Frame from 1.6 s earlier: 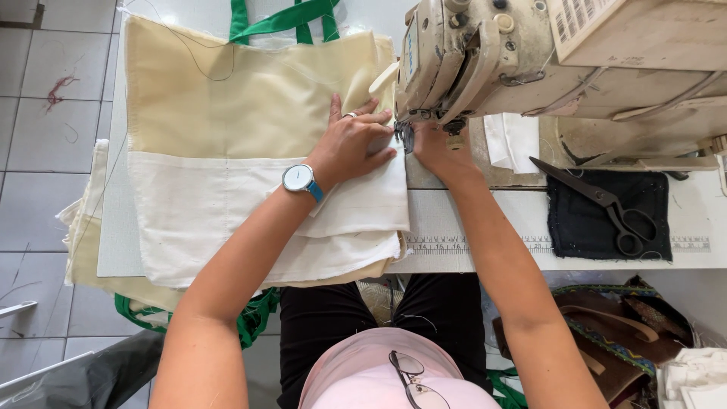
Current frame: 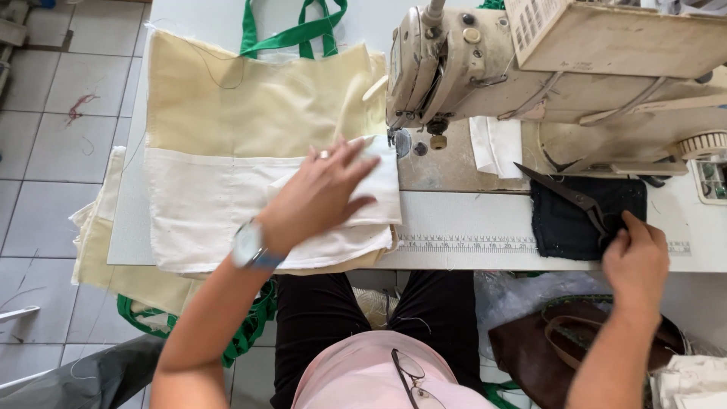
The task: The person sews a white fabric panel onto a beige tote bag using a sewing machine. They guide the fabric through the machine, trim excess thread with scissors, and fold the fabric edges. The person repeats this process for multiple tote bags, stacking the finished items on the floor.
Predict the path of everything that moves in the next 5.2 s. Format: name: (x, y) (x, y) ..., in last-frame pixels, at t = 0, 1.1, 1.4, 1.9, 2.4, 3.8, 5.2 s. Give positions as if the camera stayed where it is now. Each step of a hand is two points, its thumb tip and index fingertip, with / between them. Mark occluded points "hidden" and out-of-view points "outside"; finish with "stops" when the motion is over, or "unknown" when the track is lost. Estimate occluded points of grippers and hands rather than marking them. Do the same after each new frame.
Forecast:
large black scissors: (584, 204) (548, 264) (428, 210) (439, 198) (574, 211) (558, 189) (606, 218)
right hand: (625, 234)/(628, 212) (565, 309)/(555, 306) (455, 228)/(441, 252) (441, 211)/(434, 227) (570, 252)/(591, 244) (540, 202)/(556, 187) (551, 193)/(551, 181)

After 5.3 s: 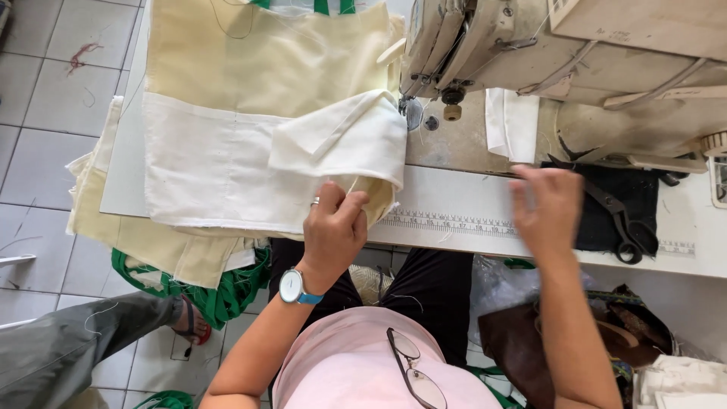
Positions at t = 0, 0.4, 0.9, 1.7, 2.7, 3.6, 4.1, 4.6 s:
beige and white tote bag with green handles: (275, 117) (274, 114) (272, 118) (279, 99) (273, 112) (279, 58) stops
left hand: (352, 207)/(362, 200) (388, 224)/(354, 197) (383, 197)/(393, 189) (364, 195)/(337, 184) (385, 189)/(386, 170) (382, 130)/(380, 118) (377, 178)/(388, 153) (384, 172)/(394, 142)
right hand: (514, 180)/(514, 168) (395, 183)/(388, 173) (397, 182)/(390, 173) (379, 192)/(380, 189) (393, 196)/(393, 194) (396, 145)/(391, 142) stops

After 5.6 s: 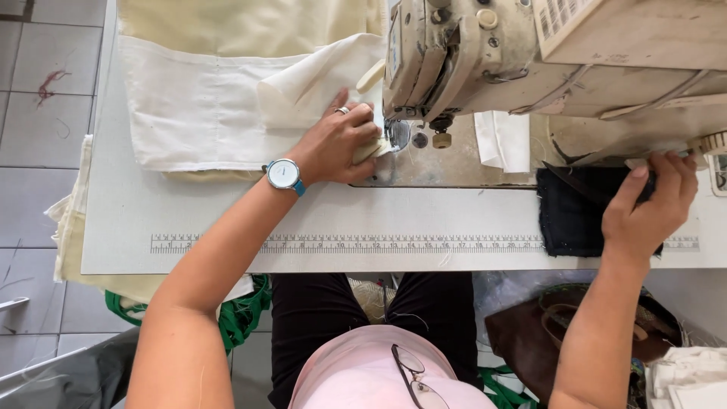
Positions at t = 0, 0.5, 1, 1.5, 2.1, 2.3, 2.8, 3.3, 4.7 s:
beige and white tote bag with green handles: (252, 61) (250, 63) (258, 66) (287, 32) (284, 37) (286, 37) (290, 58) (290, 63) (291, 66)
left hand: (378, 162)/(370, 142) (379, 160)/(367, 142) (385, 156)/(384, 133) (373, 145)/(367, 125) (364, 148)/(357, 132) (361, 151)/(353, 132) (363, 149)/(353, 127) (363, 147)/(356, 129) (365, 147)/(361, 127)
right hand: (642, 169)/(653, 154) (642, 168)/(653, 154) outside outside outside outside (714, 190)/outside (719, 193)/outside outside

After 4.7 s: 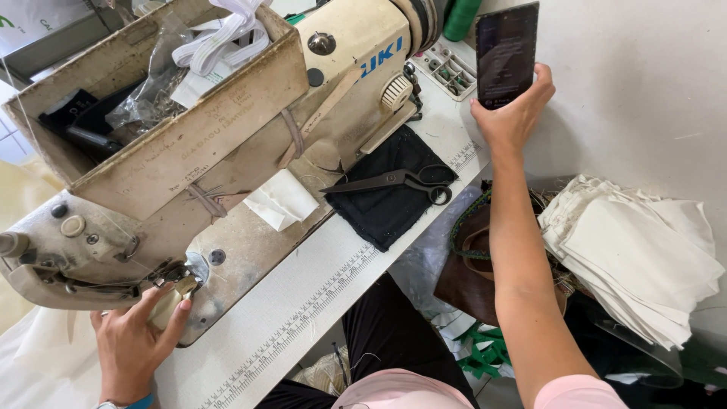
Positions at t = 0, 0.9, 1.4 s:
black smartphone: (505, 57) (516, 56) (529, 52)
right hand: (474, 100)/(533, 68) (483, 102)/(549, 56) (488, 96)/(561, 53)

